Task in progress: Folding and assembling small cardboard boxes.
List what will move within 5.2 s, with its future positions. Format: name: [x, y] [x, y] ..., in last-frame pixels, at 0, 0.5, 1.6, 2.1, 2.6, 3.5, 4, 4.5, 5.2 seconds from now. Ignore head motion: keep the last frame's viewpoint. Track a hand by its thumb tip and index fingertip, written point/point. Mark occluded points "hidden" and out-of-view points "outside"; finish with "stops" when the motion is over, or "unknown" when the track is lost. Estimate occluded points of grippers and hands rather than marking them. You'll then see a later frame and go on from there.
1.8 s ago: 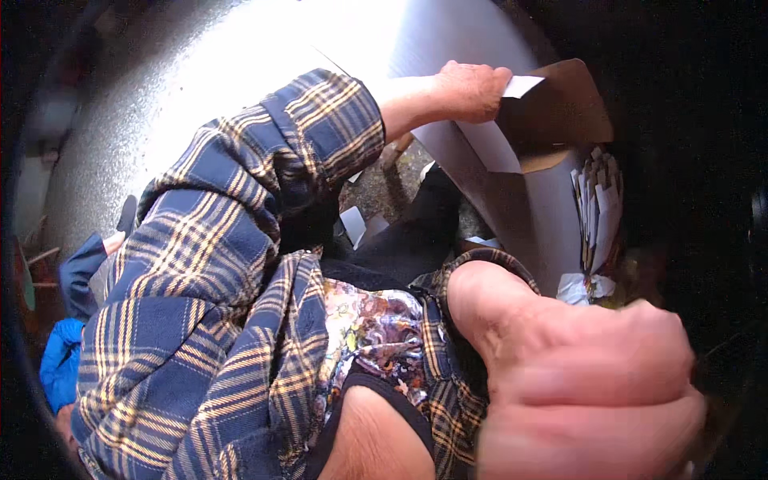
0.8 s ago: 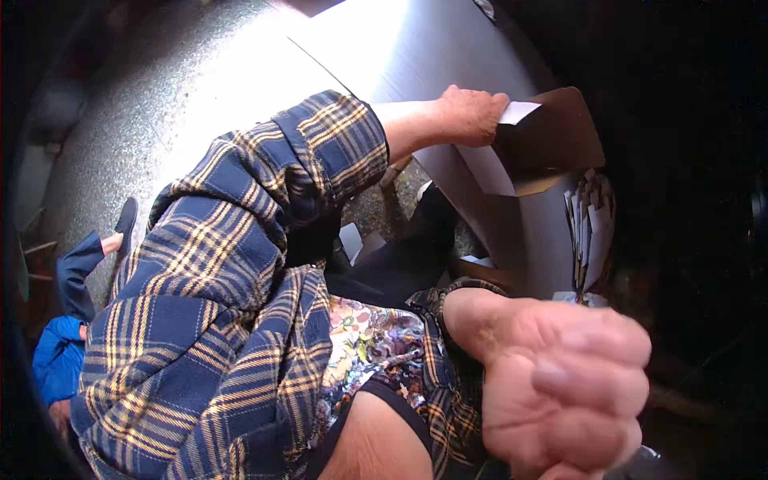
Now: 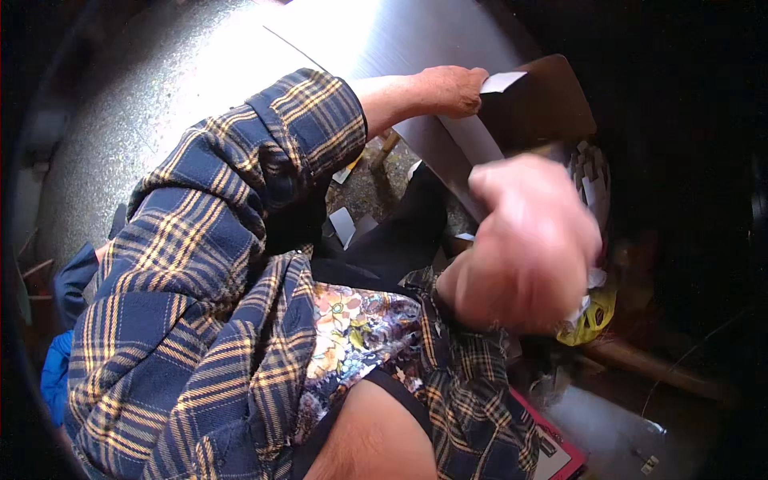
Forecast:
small white cardboard box: [510, 118] [500, 129] [549, 140] [548, 131] [543, 131] [514, 131] [503, 117] [477, 53] hidden
left hand: [474, 98]/[477, 88] [471, 104]/[478, 94] [513, 91]/[506, 74] [525, 116]/[514, 79] [515, 126]/[522, 122] [481, 109]/[494, 101] [468, 88]/[457, 90] [441, 53]/[436, 40] [514, 146]/[514, 135]
right hand: [468, 216]/[506, 202] [465, 170]/[533, 146] [558, 179]/[540, 141] [556, 171]/[542, 133] [535, 165]/[529, 138] [468, 159]/[529, 150] [460, 154]/[517, 143] [469, 152]/[499, 144] [515, 160]/[540, 156]

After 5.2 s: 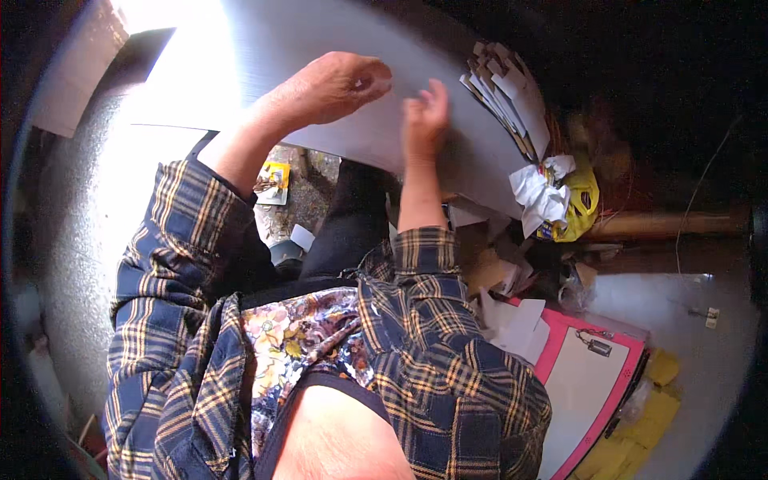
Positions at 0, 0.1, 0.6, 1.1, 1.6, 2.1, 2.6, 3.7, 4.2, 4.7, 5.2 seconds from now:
small white cardboard box: hidden hidden [507, 87] [475, 81] [397, 62] [396, 56] [395, 36] [456, 63] [439, 69] [424, 87] [412, 91]
left hand: [385, 88]/[384, 77] [377, 91]/[374, 79] [363, 108]/[365, 90] [353, 76]/[349, 62] [357, 75]/[367, 56] [357, 69]/[362, 52] [362, 65]/[354, 56] [394, 75]/outside [382, 103]/[376, 88] [394, 116]/[370, 102] [390, 99]/[382, 79]
right hand: [411, 98]/[434, 81] [476, 97]/[490, 94] [517, 91]/[508, 89] [477, 119]/[475, 113] [421, 117]/[424, 109] [402, 110]/[432, 80] [380, 101]/[420, 67] [522, 81]/[505, 80] [491, 58]/[485, 58] [451, 82]/[446, 56] [453, 107]/[429, 66]

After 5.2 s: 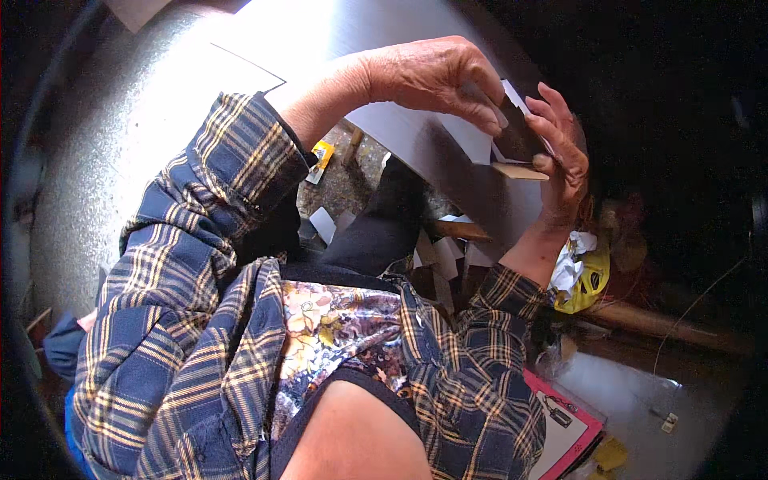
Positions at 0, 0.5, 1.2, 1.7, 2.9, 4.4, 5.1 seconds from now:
small white cardboard box: [510, 134] [506, 129] [502, 119] [498, 118] [507, 108] [495, 126] [502, 117]
left hand: [490, 133]/[486, 112] [498, 121]/[492, 101] [500, 113]/[497, 99] [512, 108]/[508, 93] [509, 132]/[520, 116] [455, 102]/[502, 112] [515, 99]/[494, 92]
right hand: [540, 163]/[530, 119] [546, 152]/[521, 119] [553, 135]/[549, 102] [449, 147]/[550, 102] [463, 134]/[558, 108] [478, 160]/[559, 130] [471, 148]/[561, 122]

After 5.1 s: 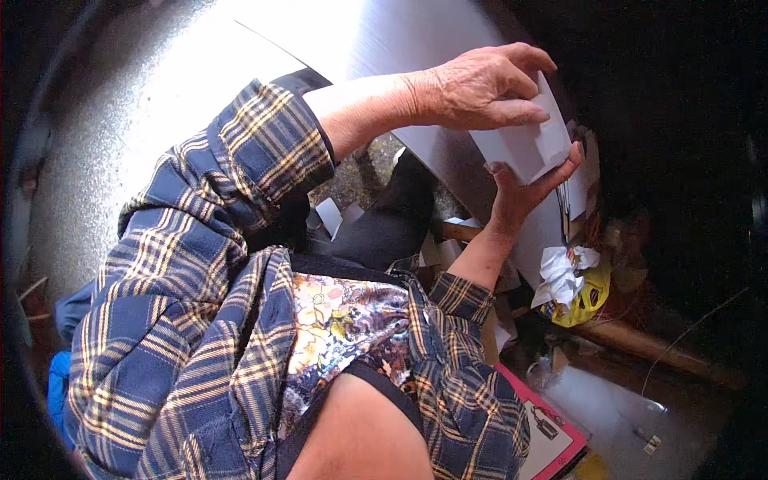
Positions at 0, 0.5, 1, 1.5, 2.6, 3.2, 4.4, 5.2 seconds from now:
small white cardboard box: [522, 134] [519, 129] [518, 130] [519, 131] [513, 124] [492, 90] [524, 87] [491, 124]
left hand: [539, 120]/[518, 109] [526, 111]/[529, 104] [532, 121]/[524, 103] [535, 114]/[519, 98] [520, 88]/[496, 46] [488, 79]/[441, 32] [481, 62]/[502, 61] [458, 112]/[499, 58]
right hand: [489, 160]/[578, 144] [485, 159]/[572, 141] [480, 158]/[571, 139] [477, 157]/[570, 137] [476, 149]/[563, 151] [453, 117]/[531, 116] [482, 143]/[515, 131] [472, 130]/[530, 112]

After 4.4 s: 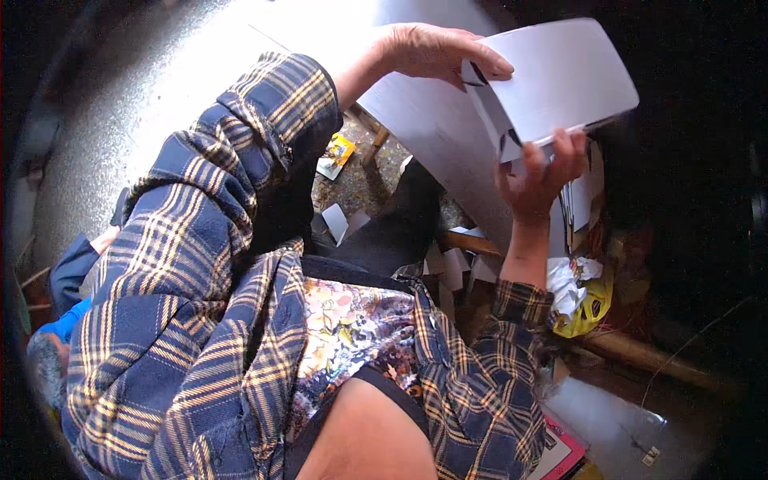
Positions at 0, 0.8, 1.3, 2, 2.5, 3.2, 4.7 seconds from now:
small white cardboard box: [534, 94] [500, 132] [510, 126] [511, 129] [505, 102] [524, 115] [549, 125]
left hand: [493, 67]/[512, 68] [468, 118]/[508, 66] [481, 124]/[530, 70] [499, 159]/[525, 92] [476, 87]/[495, 31] [503, 90]/[525, 58] [538, 121]/[533, 75]
right hand: [492, 149]/[525, 135] [481, 137]/[538, 121] [478, 146]/[516, 131] [468, 132]/[521, 146] [509, 136]/[554, 135] [484, 145]/[541, 132] [569, 163]/[546, 128]

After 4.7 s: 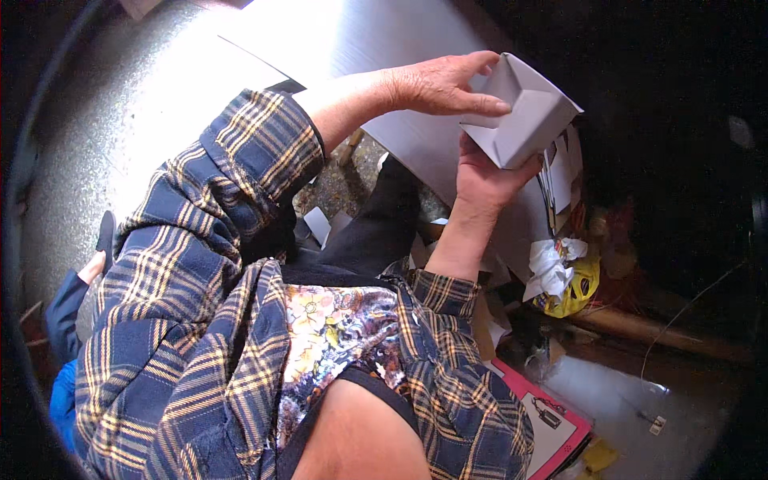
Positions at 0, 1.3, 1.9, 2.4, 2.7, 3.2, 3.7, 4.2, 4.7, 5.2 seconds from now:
small white cardboard box: [518, 112] [496, 117] [616, 299] hidden hidden hidden hidden hidden hidden hidden
small white cardboard box: hidden hidden hidden [552, 163] [561, 165] [567, 152] [535, 108] [531, 125] [527, 128] [519, 123]
left hand: [505, 111]/[499, 61] [486, 80]/[468, 33] [458, 75]/[459, 38] [446, 94]/[456, 67] [457, 109]/[469, 83] [455, 116]/[463, 96] [504, 72]/[481, 50] [520, 92]/[527, 72] [515, 95]/[500, 85] [517, 91]/[494, 82]
right hand: [542, 148]/[516, 113] [463, 143]/[508, 133] [608, 309]/[622, 261] [559, 191]/[568, 199] [565, 191]/[566, 196] [562, 182]/[567, 181] [520, 168]/[536, 146] [516, 177]/[525, 156] [517, 174]/[519, 158] [514, 167]/[517, 149]

